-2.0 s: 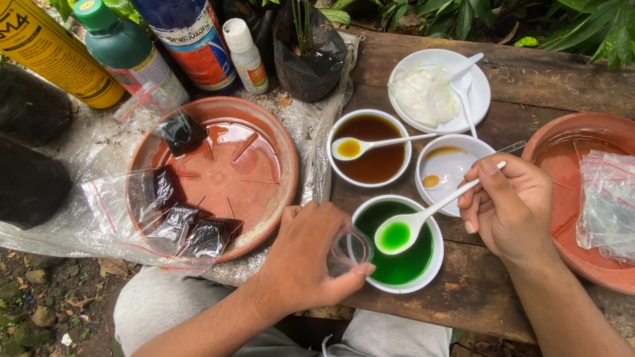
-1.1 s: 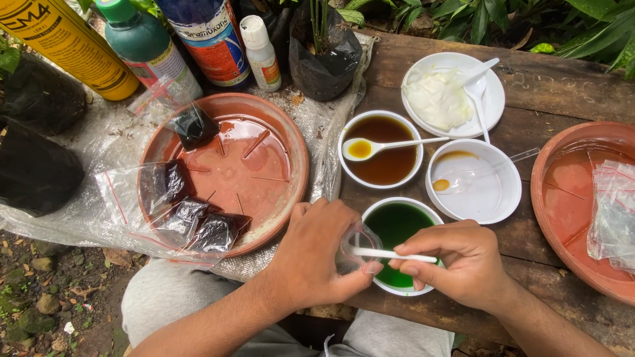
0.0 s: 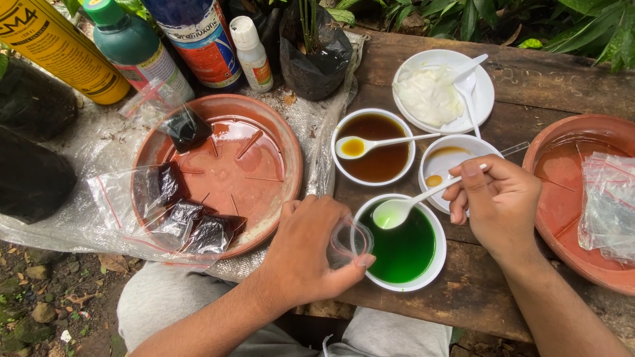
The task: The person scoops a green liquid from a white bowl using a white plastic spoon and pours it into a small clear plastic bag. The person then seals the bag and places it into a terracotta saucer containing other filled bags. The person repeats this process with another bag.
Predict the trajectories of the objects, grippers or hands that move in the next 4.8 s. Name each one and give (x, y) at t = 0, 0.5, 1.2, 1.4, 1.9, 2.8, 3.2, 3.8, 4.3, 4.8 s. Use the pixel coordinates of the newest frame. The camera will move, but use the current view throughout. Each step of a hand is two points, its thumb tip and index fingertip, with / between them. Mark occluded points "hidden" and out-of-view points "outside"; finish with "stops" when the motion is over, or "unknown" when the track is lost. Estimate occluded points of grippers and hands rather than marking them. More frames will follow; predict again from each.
white plastic spoon: (417, 199) (411, 212) (428, 217) (425, 220) (381, 238) (383, 244) (388, 237) (404, 221) (420, 203) (412, 216)
right hand: (464, 162)/(451, 177) (451, 167)/(439, 183) (486, 160)/(469, 181) (485, 168)/(468, 187) (419, 230)/(408, 225) (420, 230)/(421, 242) (436, 216)/(434, 231) (477, 184)/(466, 211) (470, 161)/(476, 197) (451, 171)/(463, 207)

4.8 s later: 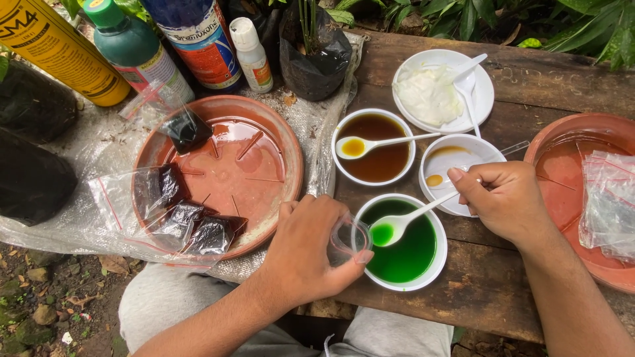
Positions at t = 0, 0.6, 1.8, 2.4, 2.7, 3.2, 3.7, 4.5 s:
white plastic spoon: (413, 215) (429, 212) (401, 230) (440, 215) (416, 212) (409, 219) (411, 234) (416, 240)
right hand: (452, 170)/(464, 205) (478, 159)/(485, 198) (481, 198)/(464, 216) (498, 165)/(482, 179) (467, 170)/(465, 190) (452, 179)/(454, 197) (444, 192)/(448, 211) (444, 197)/(457, 221)

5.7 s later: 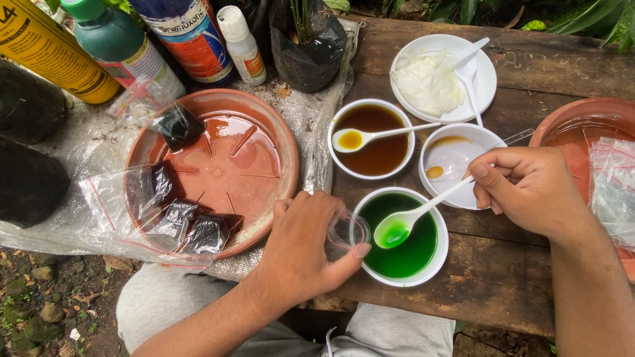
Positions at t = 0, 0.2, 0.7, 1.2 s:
white plastic spoon: (420, 211) (420, 212) (422, 209) (385, 227)
right hand: (472, 164)/(476, 192) (475, 163)/(477, 190) (487, 162)/(478, 180) (438, 208)/(434, 214)

